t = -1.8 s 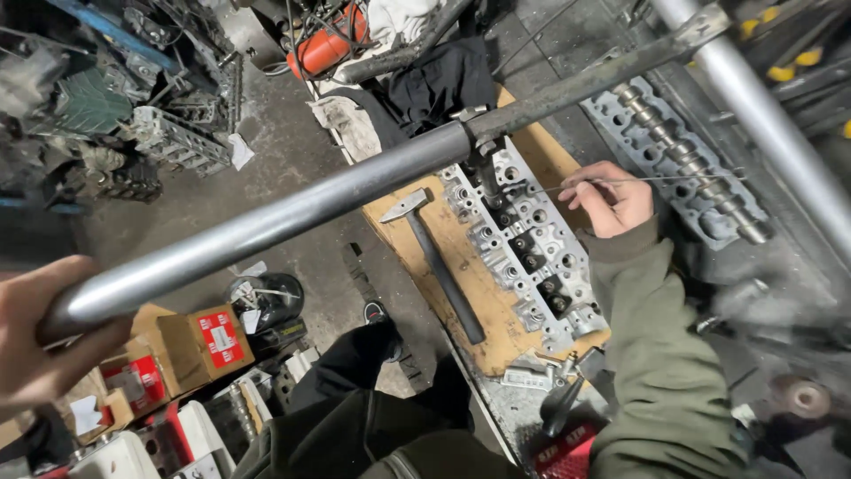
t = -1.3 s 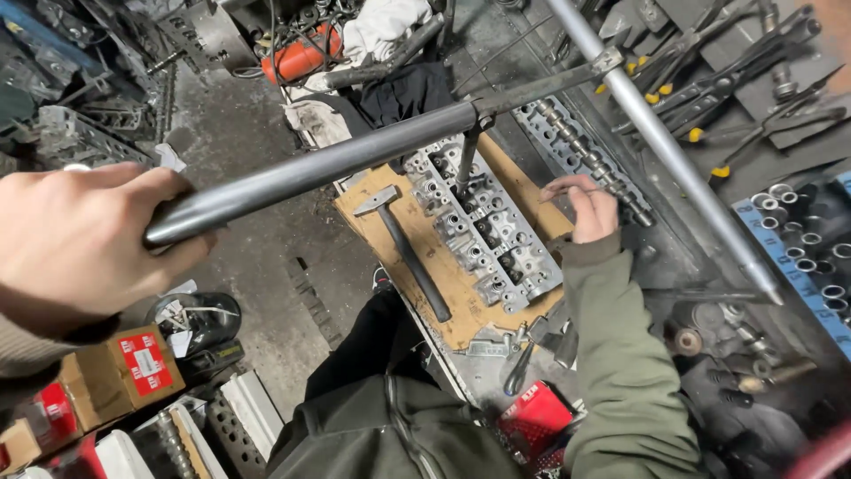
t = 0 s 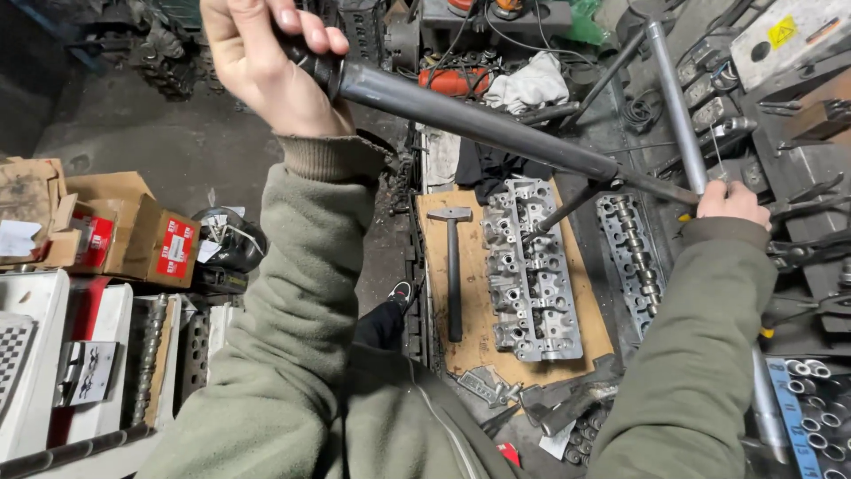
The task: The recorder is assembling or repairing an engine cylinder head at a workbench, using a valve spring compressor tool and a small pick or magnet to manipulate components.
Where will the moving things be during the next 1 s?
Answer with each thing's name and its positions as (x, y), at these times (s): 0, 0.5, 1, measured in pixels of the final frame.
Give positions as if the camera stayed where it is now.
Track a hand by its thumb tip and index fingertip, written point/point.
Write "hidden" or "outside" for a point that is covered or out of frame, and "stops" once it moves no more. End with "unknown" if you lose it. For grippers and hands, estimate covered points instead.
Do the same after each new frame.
long steel valve spring compressor lever: (558, 152) (566, 180) (569, 199)
thin wire pick with loop end: (718, 154) (777, 188) hidden
left hand: outside/(263, 15) (184, 53)/(231, 84) (148, 112)/(209, 141)
right hand: (717, 184)/(721, 191) (758, 225)/(757, 218) (567, 259)/(559, 244)

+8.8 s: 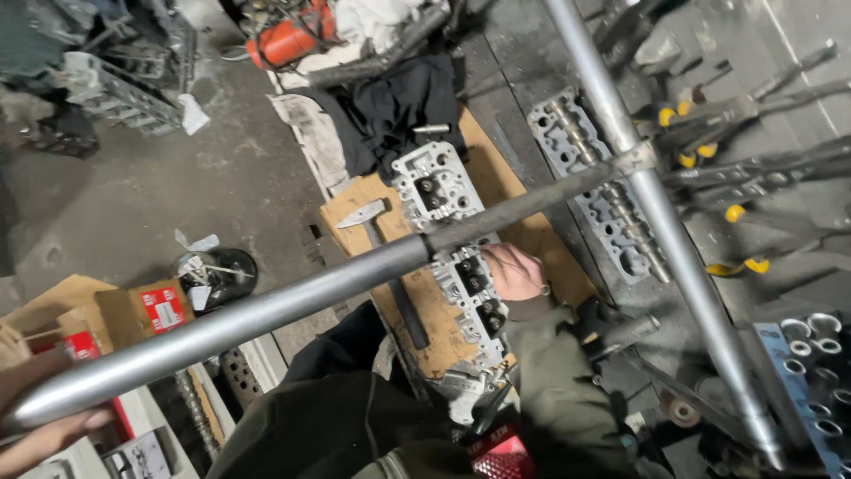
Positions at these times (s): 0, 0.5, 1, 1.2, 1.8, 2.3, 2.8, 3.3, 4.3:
long steel valve spring compressor lever: (392, 259) (404, 249) (402, 258) (423, 251) (411, 262) (412, 253) (415, 260) (421, 270) (420, 258)
thin wire pick with loop end: (519, 270) (513, 268) (516, 273) (521, 275) (501, 283) (519, 269) (528, 277) stops
left hand: (99, 420)/(96, 388) (144, 397)/(134, 356) (137, 407)/(127, 362) (160, 383)/(131, 355) (142, 414)/(123, 375) (138, 417)/(134, 371) (141, 405)/(134, 376) (148, 413)/(140, 385) (147, 400)/(131, 373)

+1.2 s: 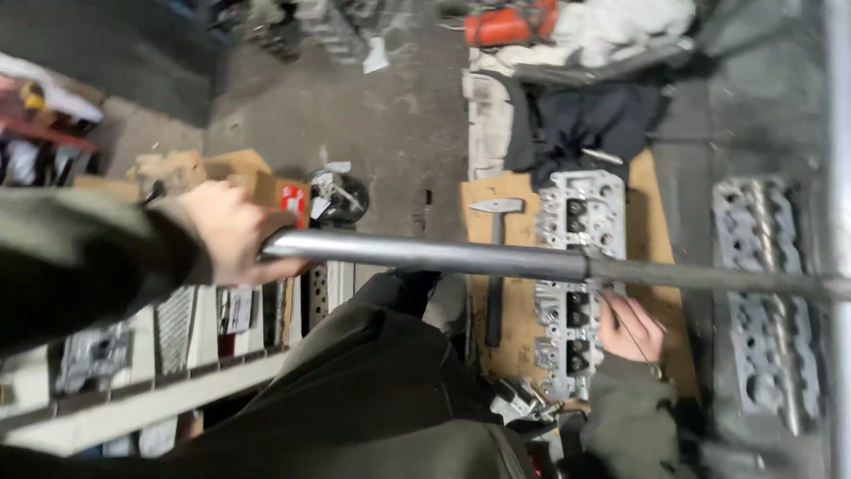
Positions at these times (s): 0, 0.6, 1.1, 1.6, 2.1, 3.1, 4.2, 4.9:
long steel valve spring compressor lever: (552, 265) (527, 267) (532, 260) (529, 268) (529, 279) (535, 268) (513, 280) (516, 267)
thin wire pick with loop end: (630, 333) (604, 330) (632, 325) (639, 339) (635, 340) (642, 342) stops
left hand: (293, 272)/(278, 239) (267, 288)/(264, 250) (263, 289)/(273, 251) (267, 281)/(270, 254) (267, 289)/(270, 264) (273, 279)/(270, 252) (258, 293)/(254, 267) (244, 280)/(245, 256)
right hand: (606, 296)/(605, 291) (589, 298)/(587, 293) (604, 295)/(602, 287) (611, 298)/(608, 290) (611, 300)/(611, 294) (612, 304)/(613, 296) stops

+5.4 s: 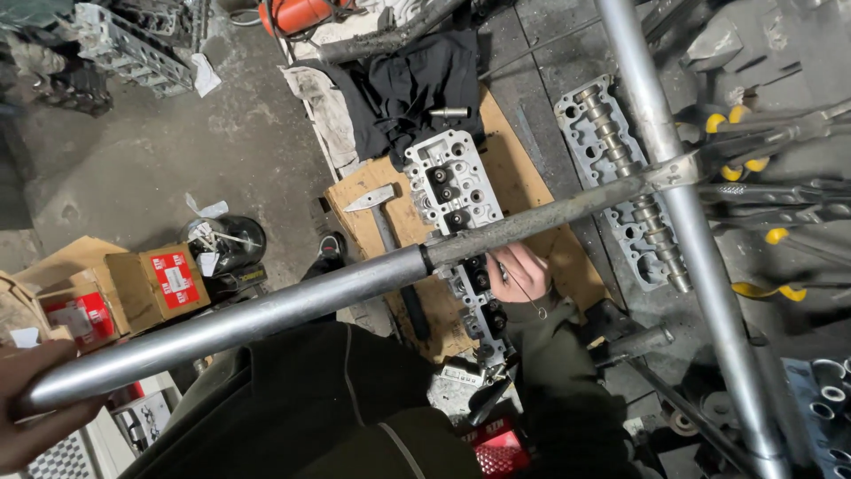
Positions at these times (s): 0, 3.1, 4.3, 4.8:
long steel valve spring compressor lever: (395, 269) (394, 229) hidden (332, 229)
thin wire pick with loop end: (519, 285) (536, 259) (499, 429) hidden
aluminium cylinder head: (465, 243) (465, 243) (465, 243) (449, 235)
left hand: (101, 401)/(95, 373) (70, 365)/(77, 313) unknown
right hand: (491, 254)/(492, 252) (505, 247)/(498, 242) (486, 421)/(489, 414) (489, 303)/(501, 300)

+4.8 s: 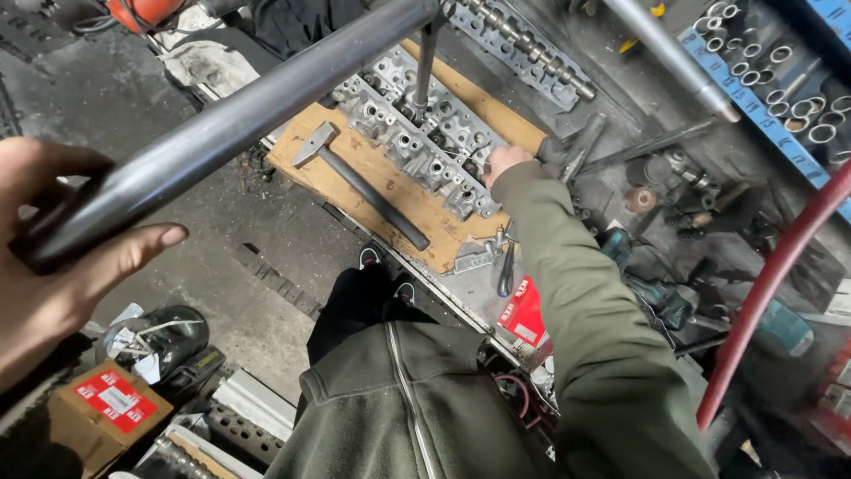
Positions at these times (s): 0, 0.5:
left hand: (172, 235)/(113, 164) (168, 235)/(94, 177)

